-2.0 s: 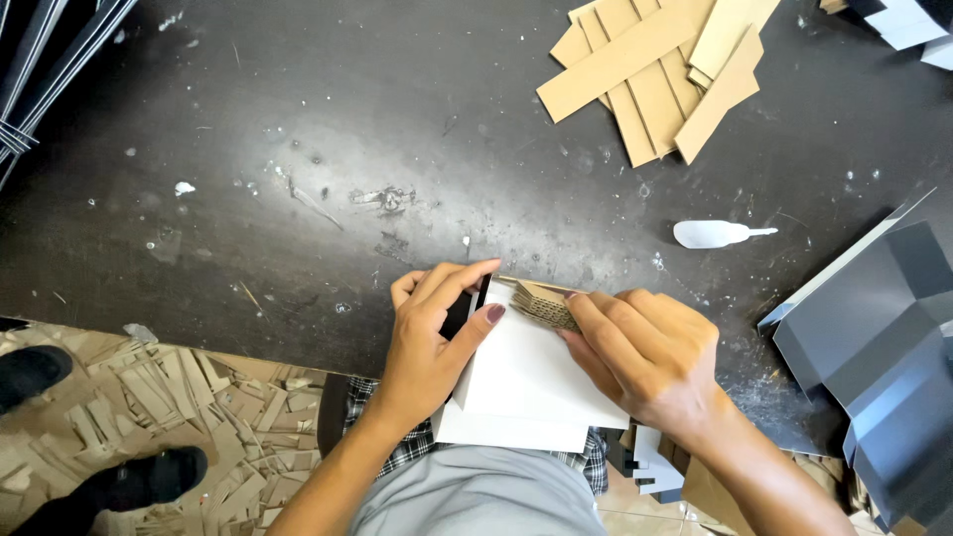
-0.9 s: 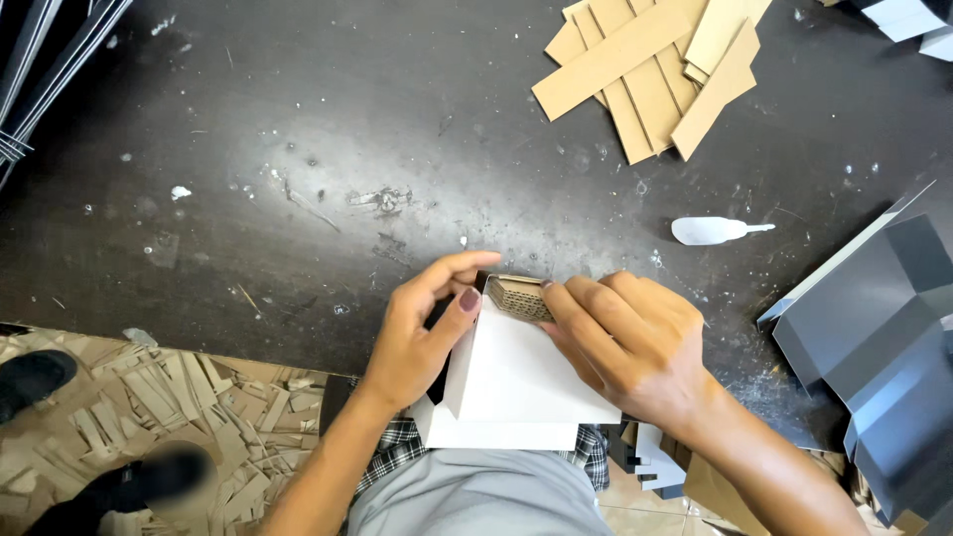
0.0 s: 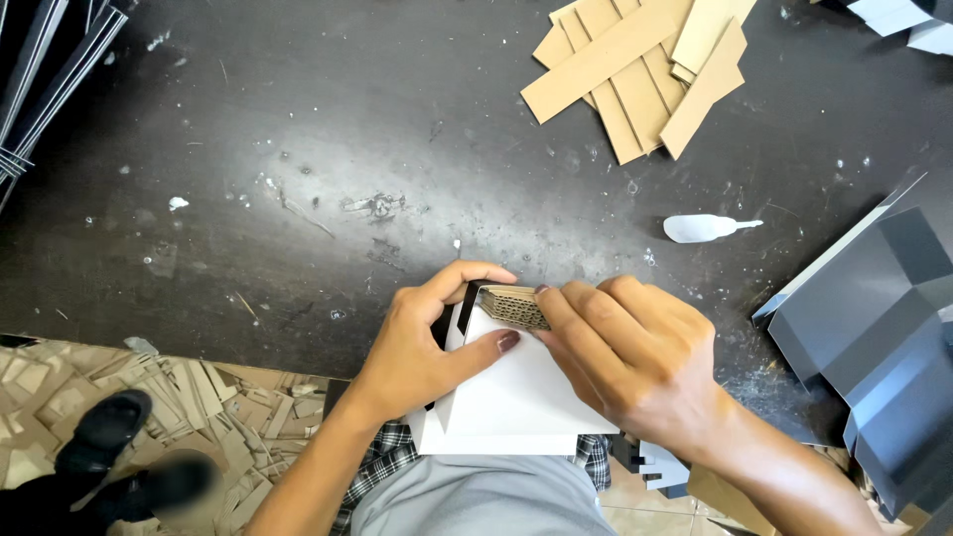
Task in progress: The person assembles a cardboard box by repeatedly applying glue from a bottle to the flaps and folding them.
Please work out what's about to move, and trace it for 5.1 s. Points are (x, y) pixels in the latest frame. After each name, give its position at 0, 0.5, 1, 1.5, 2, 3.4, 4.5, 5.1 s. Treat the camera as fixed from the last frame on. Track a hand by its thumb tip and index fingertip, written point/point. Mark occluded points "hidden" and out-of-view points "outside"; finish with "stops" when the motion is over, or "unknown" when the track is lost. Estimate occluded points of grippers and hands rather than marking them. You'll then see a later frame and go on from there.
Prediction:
black and white folded box: (509, 390) (499, 388) (504, 368) (484, 407) (476, 407) (459, 400) stops
stack of corrugated cardboard strips: (515, 307) (516, 304) (524, 291) (479, 343) (513, 345) (482, 338) (498, 355) (498, 358)
left hand: (514, 334)/(511, 283) (524, 337)/(515, 283) (485, 313)/(478, 269) (431, 282)/(482, 295) (510, 390)/(533, 314) (491, 379)/(503, 336) (494, 396)/(516, 341) (488, 397)/(518, 348)
right hand: (533, 327)/(544, 298) (545, 307)/(533, 289) (598, 311)/(603, 286) (563, 346)/(556, 332) (589, 355)/(580, 354) (557, 386)/(567, 308) (618, 398)/(611, 349) (605, 372)/(586, 343)

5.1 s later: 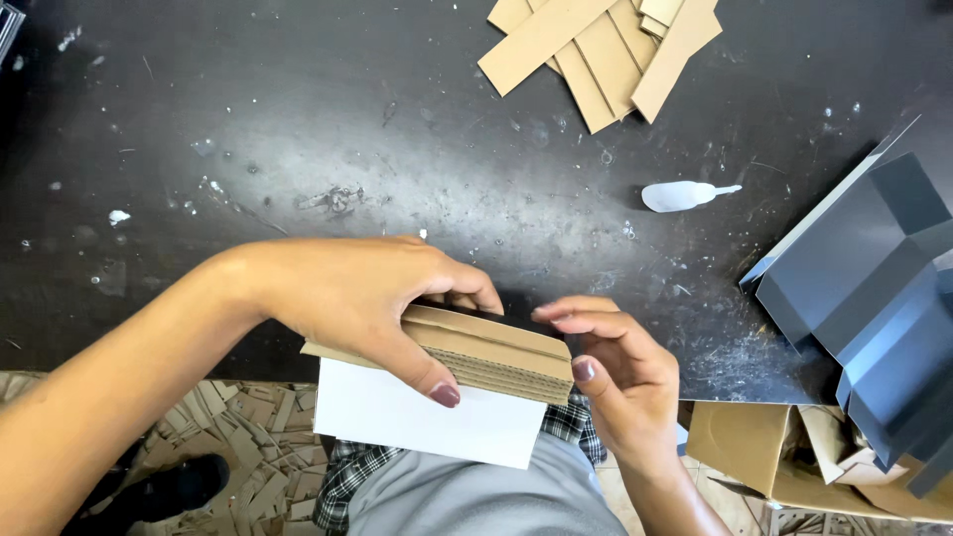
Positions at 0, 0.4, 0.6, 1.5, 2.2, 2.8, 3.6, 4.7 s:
black and white folded box: (432, 405) (431, 416) (430, 408) (458, 387) (487, 390) (492, 384) (484, 410) (499, 411)
stack of corrugated cardboard strips: (465, 354) (468, 381) (467, 369) (503, 333) (508, 330) (510, 315) (480, 349) (497, 351)
left hand: (452, 400)/(489, 340) (440, 427)/(502, 359) (448, 411)/(500, 344) (492, 377)/(493, 354) (464, 327)/(488, 319) (471, 331)/(480, 290) (490, 364)/(483, 329) (487, 379)/(493, 342)
right hand: (580, 359)/(560, 328) (568, 393)/(548, 366) (564, 377)/(546, 352) (562, 348)/(559, 318) (580, 322)/(557, 299) (566, 322)/(567, 293) (513, 360)/(514, 340) (516, 378)/(538, 356)

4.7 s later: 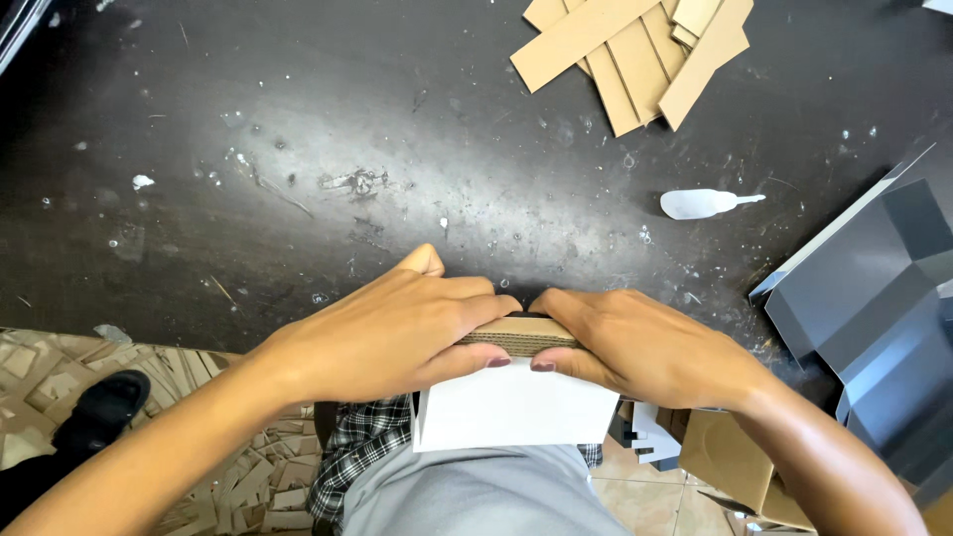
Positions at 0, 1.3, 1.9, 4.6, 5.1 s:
black and white folded box: (514, 395) (433, 295) (429, 256) hidden hidden
stack of corrugated cardboard strips: (515, 335) (85, 417) hidden hidden hidden
black and white box blank with flaps: (876, 313) (876, 313) (876, 313) outside outside
left hand: (507, 359)/(511, 326) (189, 390)/(158, 313) (390, 369)/(396, 374) (459, 369)/(463, 338) outside/(693, 428)
right hand: (532, 363)/(552, 344) (689, 302)/(652, 255) (636, 231)/(585, 193) outside outside

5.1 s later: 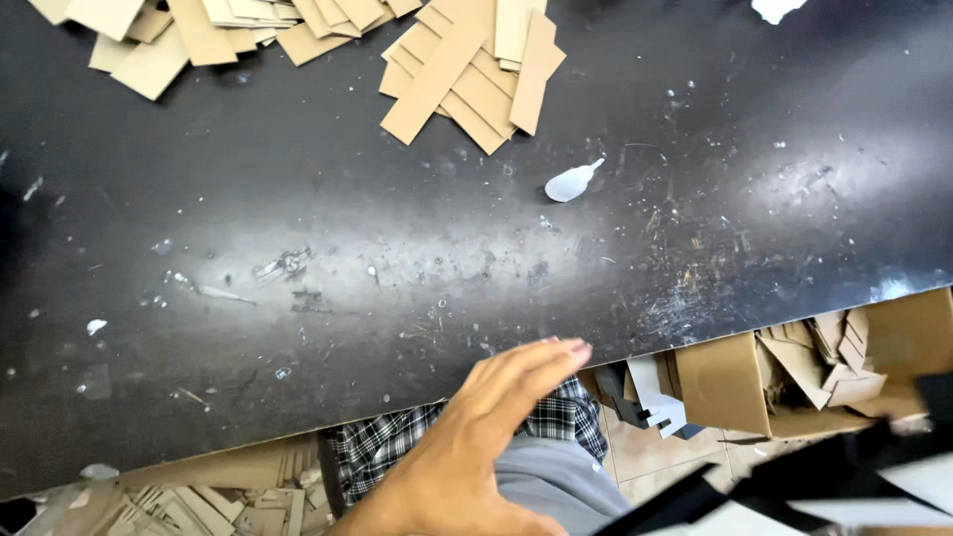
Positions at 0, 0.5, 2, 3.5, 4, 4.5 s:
black and white box blank with flaps: (812, 484) (571, 339) (353, 238) (380, 177) (405, 209) (416, 212)
small white glue bottle: (572, 182) (572, 182) hidden (564, 231) (284, 339) (193, 353)
left hand: outside/(583, 354) (288, 464)/(321, 430) (215, 412)/(110, 420) (280, 373)/(252, 352) (256, 400)/(271, 384) (268, 396)/(272, 388)
right hand: outside (691, 347)/(682, 288) (285, 328)/(263, 263) (584, 234)/(590, 203) (437, 319)/(423, 291) (395, 343)/(372, 313)

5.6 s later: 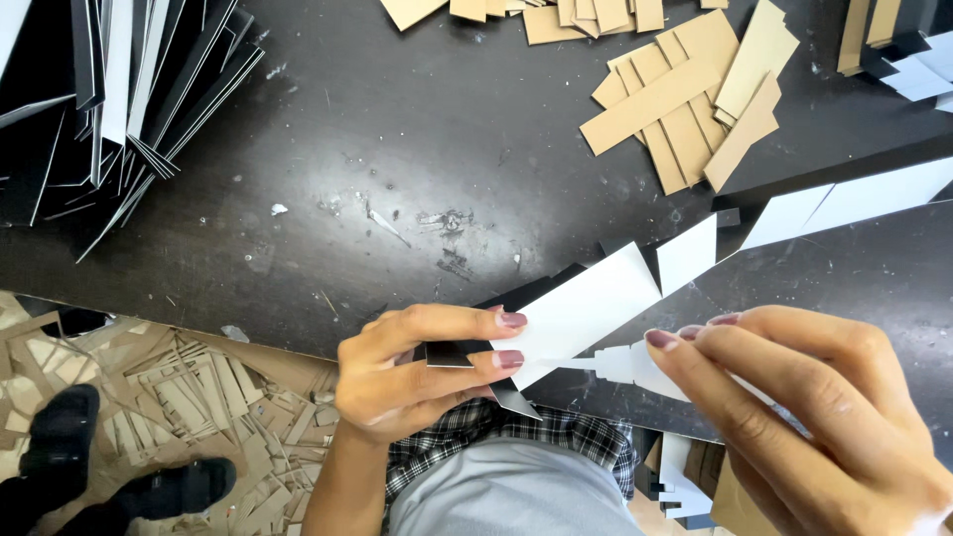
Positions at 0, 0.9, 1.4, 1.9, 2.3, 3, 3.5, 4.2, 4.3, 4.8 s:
black and white box blank with flaps: (686, 256) (681, 250) (677, 247) (685, 251) (700, 261) (728, 263) (714, 249) (504, 312) (498, 315) (489, 314)
small white glue bottle: (648, 366) (898, 324) (836, 314) stops
left hand: (493, 366)/(507, 363) (491, 357)/(494, 355) (486, 363)/(488, 351) (494, 361)/(496, 342) (508, 356)/(464, 311) (489, 364)/(436, 341) (445, 345)/(451, 328) (443, 342)/(435, 323) (438, 342)/(431, 323) (434, 341)/(423, 321)
right hand: (696, 380)/(663, 337) (869, 326)/(925, 316) (811, 331)/(870, 309) (707, 374)/(777, 307) (601, 323)/(604, 284) (585, 342)/(592, 306) (560, 332)/(568, 302) (537, 347)/(554, 323) (532, 351)/(545, 323) (524, 350)/(546, 332)

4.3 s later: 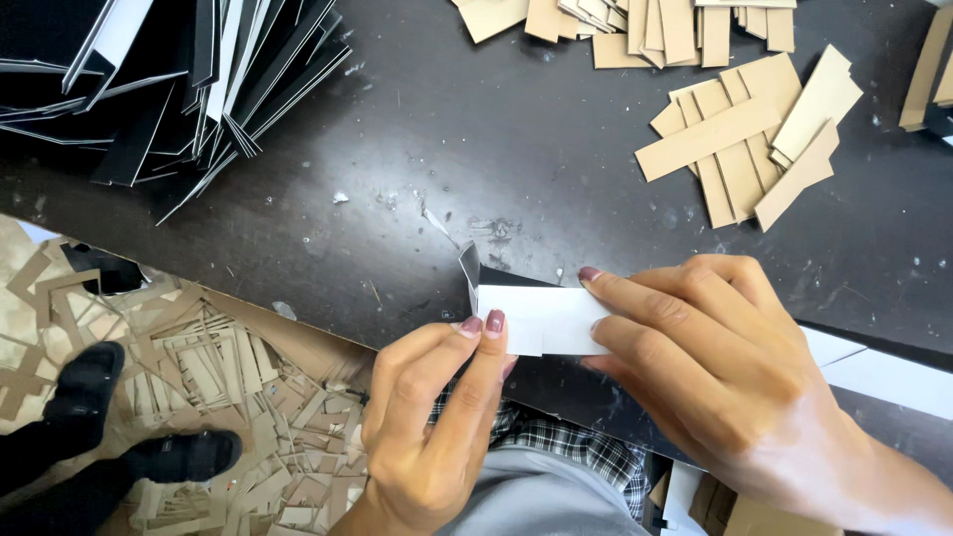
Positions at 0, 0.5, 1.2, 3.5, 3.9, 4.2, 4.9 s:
black and white box blank with flaps: (563, 320) (554, 319) (560, 309) (678, 271) (689, 285) stops
bunch of brown cardboard strips: hidden hidden hidden (936, 241) (678, 400) (664, 386) (663, 380)
left hand: (500, 339)/(498, 320) (496, 338)/(491, 317) (500, 342)/(508, 333) (558, 355)/(499, 301) (562, 365)/(516, 327) stops
right hand: (593, 358)/(608, 334) (587, 356)/(608, 342) (604, 339)/(621, 327) (874, 387)/(930, 324) (749, 426)/(727, 391) (751, 408)/(715, 378) (744, 416)/(716, 377)

